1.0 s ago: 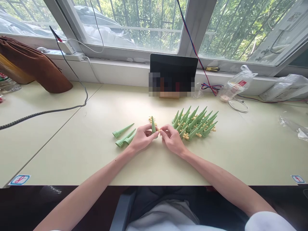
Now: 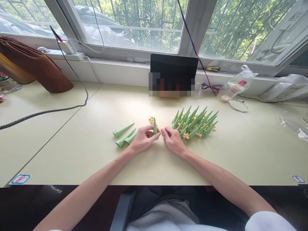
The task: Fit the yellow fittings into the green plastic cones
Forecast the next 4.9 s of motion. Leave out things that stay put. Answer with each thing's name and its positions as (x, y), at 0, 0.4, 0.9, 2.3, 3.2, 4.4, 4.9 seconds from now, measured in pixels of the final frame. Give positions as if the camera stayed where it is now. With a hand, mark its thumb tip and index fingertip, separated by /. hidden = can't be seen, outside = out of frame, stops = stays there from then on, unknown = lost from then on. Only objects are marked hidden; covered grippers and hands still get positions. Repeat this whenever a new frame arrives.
green plastic cone: (155, 127) (155, 127) (154, 126) (155, 127) (155, 131) (156, 136) (156, 136)
right hand: (162, 130)/(165, 137) (162, 128)/(167, 139) (162, 130)/(161, 132) (162, 130)/(164, 136) stops

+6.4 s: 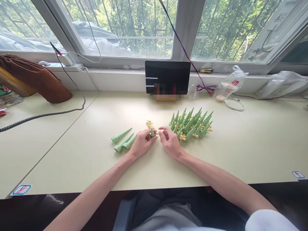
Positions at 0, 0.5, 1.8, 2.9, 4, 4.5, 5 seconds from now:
green plastic cone: (153, 133) (155, 132) (170, 129) (170, 126) stops
green plastic cone: (129, 143) (129, 143) (129, 143) (134, 138) (150, 130) (144, 126) (141, 126)
left hand: (157, 136)/(157, 135) (155, 139)/(157, 132) (168, 134)/(169, 130) (135, 138)/(132, 141) (152, 128)/(150, 133) (150, 127)/(148, 130) (145, 124)/(143, 130)
right hand: (160, 133)/(158, 131) (154, 144)/(156, 148) (150, 149)/(157, 155) (151, 146)/(160, 151) (153, 140)/(153, 136) (155, 138)/(153, 135) (155, 133)/(152, 127)

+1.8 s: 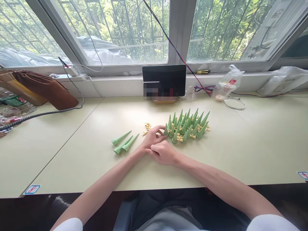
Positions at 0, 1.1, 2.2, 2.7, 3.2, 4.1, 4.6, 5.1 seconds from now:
green plastic cone: (129, 144) (133, 141) (147, 133) (141, 129) (138, 128) (140, 130) (144, 129) (146, 129)
small yellow fitting: hidden hidden hidden hidden (152, 131) (153, 136) stops
left hand: (166, 136)/(167, 131) (134, 140)/(132, 144) (149, 130)/(148, 135) (147, 129)/(146, 132) (143, 127)/(142, 132) (146, 128)/(146, 133) (148, 129)/(151, 132) (150, 130)/(151, 135)
right hand: (148, 151)/(156, 156) (150, 148)/(158, 152) (151, 142)/(152, 138) (153, 140)/(152, 137) (154, 135)/(151, 129) (155, 136)/(154, 138) (157, 137)/(155, 140) (158, 137)/(157, 139)

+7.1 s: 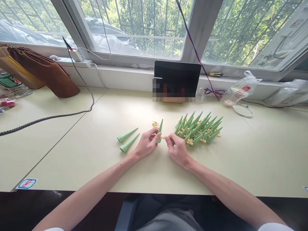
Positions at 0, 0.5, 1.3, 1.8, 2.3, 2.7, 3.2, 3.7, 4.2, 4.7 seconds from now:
left hand: (162, 134)/(160, 138) (163, 132)/(163, 135) (165, 139)/(166, 130) (166, 143)/(165, 131) (164, 141)/(165, 133) (162, 143)/(164, 136) (162, 144)/(164, 137) (163, 144)/(163, 137) (163, 144)/(161, 138) (164, 141)/(164, 136)
right hand: (167, 138)/(168, 145) (166, 138)/(168, 144) (167, 136)/(170, 145) (165, 138)/(166, 143) (163, 141)/(165, 133) (163, 142)/(163, 133) (163, 142)/(162, 134) (164, 141)/(162, 135) (164, 141)/(163, 135) (163, 140)/(162, 143)

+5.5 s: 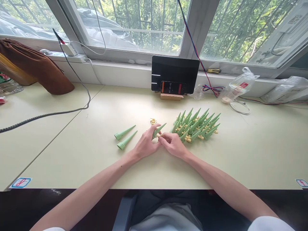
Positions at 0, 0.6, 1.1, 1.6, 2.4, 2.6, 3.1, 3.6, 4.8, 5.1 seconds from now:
left hand: (160, 139)/(162, 127) (162, 139)/(157, 127) (161, 138)/(158, 131) (162, 138)/(159, 133) stops

